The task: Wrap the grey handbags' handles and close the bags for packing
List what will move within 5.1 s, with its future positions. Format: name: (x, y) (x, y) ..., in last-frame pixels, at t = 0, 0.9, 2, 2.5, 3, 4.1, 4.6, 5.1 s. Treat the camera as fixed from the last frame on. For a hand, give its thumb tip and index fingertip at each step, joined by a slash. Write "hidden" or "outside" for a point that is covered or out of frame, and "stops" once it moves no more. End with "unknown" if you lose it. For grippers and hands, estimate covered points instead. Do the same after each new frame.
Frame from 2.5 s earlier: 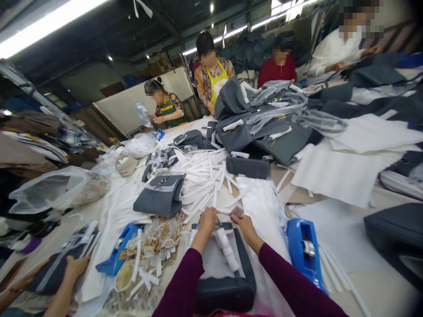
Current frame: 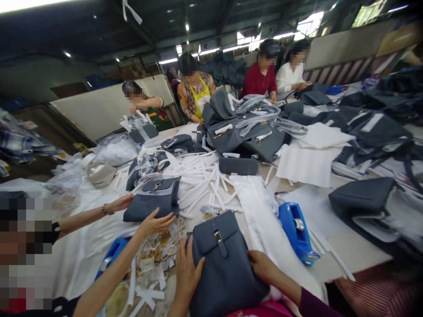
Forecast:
grey handbag with gold clasp: (223, 266) (223, 261) (217, 259) (216, 248) (217, 251) (215, 248) (215, 248) (217, 251)
left hand: (200, 257)/(193, 239) (209, 233)/(215, 227) (221, 221)/(218, 216) (225, 216)/(222, 217) (219, 219)/(214, 213) (225, 223)/(231, 224) (230, 221)/(235, 225) (217, 216)/(222, 213)
right hand: (249, 263)/(243, 262) (228, 231)/(223, 218) (238, 231)/(234, 228) (244, 275)/(245, 263) (232, 276)/(238, 254) (235, 263)/(243, 255) (242, 265)/(243, 258) (239, 241)/(232, 232)

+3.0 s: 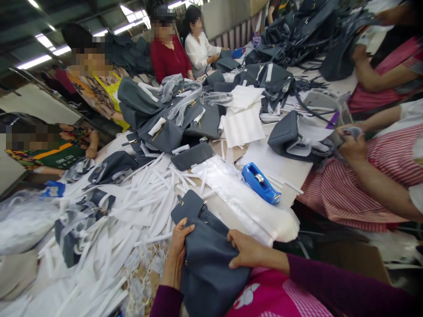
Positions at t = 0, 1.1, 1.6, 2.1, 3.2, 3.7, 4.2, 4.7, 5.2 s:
grey handbag with gold clasp: (208, 260) (206, 256) (208, 253) (211, 254) (199, 255) (197, 256) (194, 254) (198, 256) (207, 264)
left hand: (196, 227)/(189, 223) (205, 223)/(210, 221) (209, 217)/(215, 217) (194, 222)/(197, 217) (189, 281)/(188, 269) (199, 284)/(201, 271) (205, 287)/(209, 278) (205, 292)/(208, 291) (202, 303)/(202, 309)
right hand: (231, 271)/(228, 244) (230, 255)/(233, 239) (236, 249)/(235, 241) (225, 228)/(216, 225) (182, 248)/(179, 248) (175, 246)/(175, 244) (168, 246)/(173, 249) (180, 245)/(180, 249) unknown

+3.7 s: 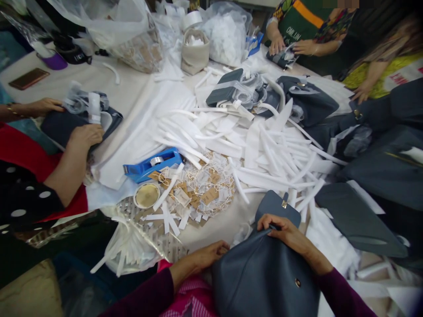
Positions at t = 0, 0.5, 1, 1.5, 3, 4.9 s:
grey handbag with gold clasp: (266, 273) (271, 273) (268, 279) (244, 268) (257, 266) (252, 263)
left hand: (229, 263)/(233, 255) (230, 276)/(232, 272) (227, 278)/(223, 273) (207, 254)/(201, 252) (225, 256)/(231, 237) (236, 213)/(237, 208)
right hand: (267, 232)/(267, 231) (270, 228)/(259, 225) (266, 237)/(258, 233) unknown

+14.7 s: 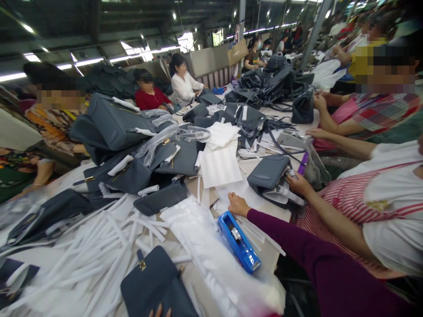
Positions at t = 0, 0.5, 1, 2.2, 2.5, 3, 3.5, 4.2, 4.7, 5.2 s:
translucent white protective sheet: (236, 196) (237, 201) (198, 236) outside outside outside outside outside outside outside
right hand: (232, 206)/(229, 200) (234, 185)/(235, 187) (180, 264)/(181, 264) outside outside outside (161, 298)/(153, 277) outside outside outside

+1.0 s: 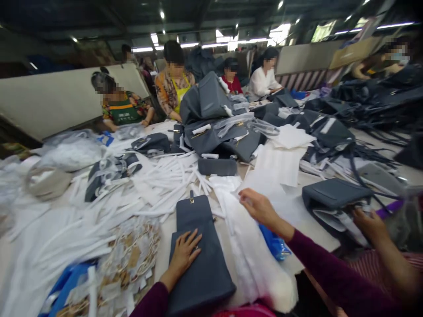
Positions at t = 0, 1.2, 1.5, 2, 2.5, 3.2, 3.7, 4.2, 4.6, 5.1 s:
grey handbag with gold clasp: (200, 260) (186, 264) (189, 263) (187, 261) (188, 262) (190, 263) (189, 259) stops
translucent white protective sheet: (261, 192) (181, 265) (186, 255) (188, 257) (193, 251) (189, 245) (191, 248) (187, 248) (191, 248) (193, 249)
left hand: (196, 251)/(201, 237) (171, 236)/(178, 229) (177, 240)/(178, 228) (167, 234)/(167, 225) (175, 244)/(167, 225) (175, 240)/(167, 227) (176, 234)/(169, 224) (168, 232)/(169, 218) (181, 236)/(186, 232) (191, 239)/(185, 232)
right hand: (241, 202)/(240, 202) (184, 297)/(192, 291) (180, 281)/(187, 272) (187, 257)/(186, 240) (202, 223)/(200, 209) (191, 235)/(183, 226) (183, 254)/(179, 239) (181, 252)/(178, 238) (189, 246)/(189, 232) (194, 241)/(195, 228)

